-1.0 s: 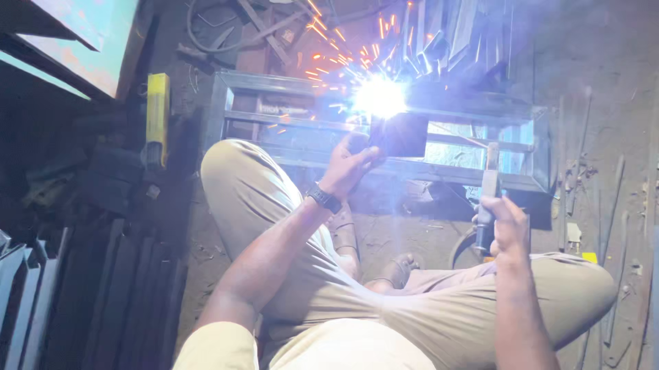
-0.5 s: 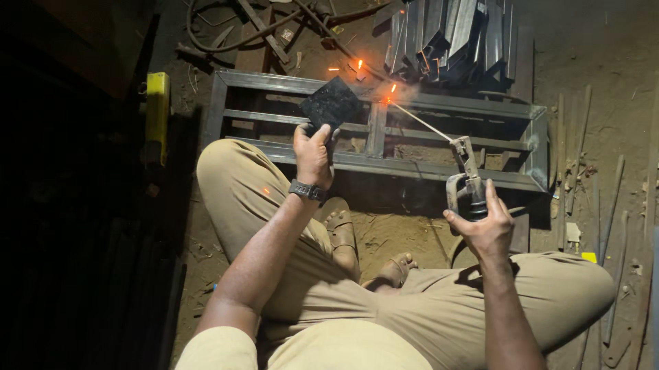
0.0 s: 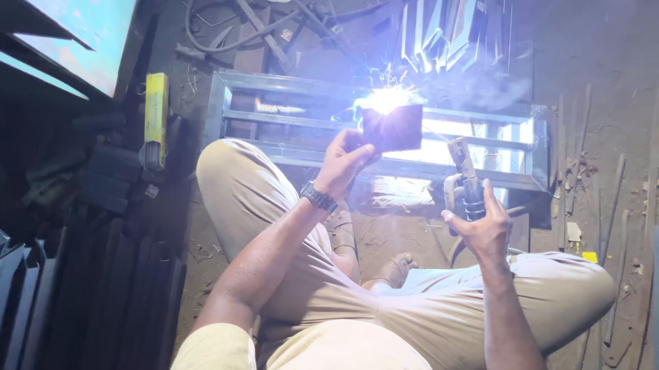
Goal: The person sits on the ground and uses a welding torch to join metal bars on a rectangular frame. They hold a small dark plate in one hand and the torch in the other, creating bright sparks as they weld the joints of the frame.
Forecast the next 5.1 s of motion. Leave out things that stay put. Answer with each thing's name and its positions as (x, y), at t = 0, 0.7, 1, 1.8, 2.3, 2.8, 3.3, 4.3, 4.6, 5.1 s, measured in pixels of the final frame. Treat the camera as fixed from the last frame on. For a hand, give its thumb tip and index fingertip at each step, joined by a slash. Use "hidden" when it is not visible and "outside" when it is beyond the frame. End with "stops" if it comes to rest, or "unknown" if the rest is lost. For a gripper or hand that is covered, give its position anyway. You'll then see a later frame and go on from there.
small dark rectangular welding glass: (392, 127) (358, 111) (340, 105) (390, 126) (331, 100) (370, 119) (385, 133) (355, 112) (374, 123) (339, 107)
welding torch (electrode holder with rod): (468, 181) (476, 178) (473, 179) (469, 178) (462, 176) stops
left hand: (369, 148)/(364, 138) (346, 134)/(337, 129) (333, 127)/(324, 125) (366, 145)/(365, 134) (325, 123)/(317, 119) (349, 134)/(345, 128) (359, 144)/(358, 140) (339, 130)/(333, 127) (353, 139)/(349, 132) (331, 128)/(323, 124)
right hand: (445, 213)/(491, 180) (448, 209)/(497, 180) (447, 211)/(495, 181) (446, 209)/(490, 179) (439, 210)/(483, 176) (437, 211)/(479, 177) (438, 209)/(478, 174) stops

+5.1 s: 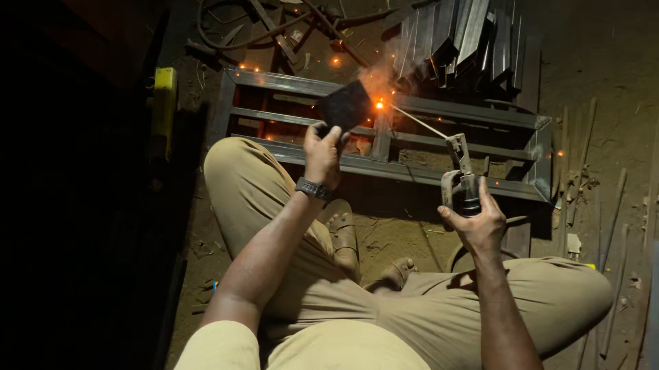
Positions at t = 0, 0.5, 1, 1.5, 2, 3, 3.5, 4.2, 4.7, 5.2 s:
small dark rectangular welding glass: (346, 107) (356, 110) (372, 117) (370, 116) (393, 129) (352, 108) (393, 128) (353, 106) (366, 111) (397, 130)
left hand: (337, 128)/(329, 124) (343, 130)/(338, 126) (353, 135)/(348, 129) (355, 136)/(349, 130) (369, 148)/(365, 138) (345, 131)/(335, 125) (370, 146)/(366, 134) (344, 130)/(336, 124) (353, 135)/(346, 127) (374, 148)/(370, 138)

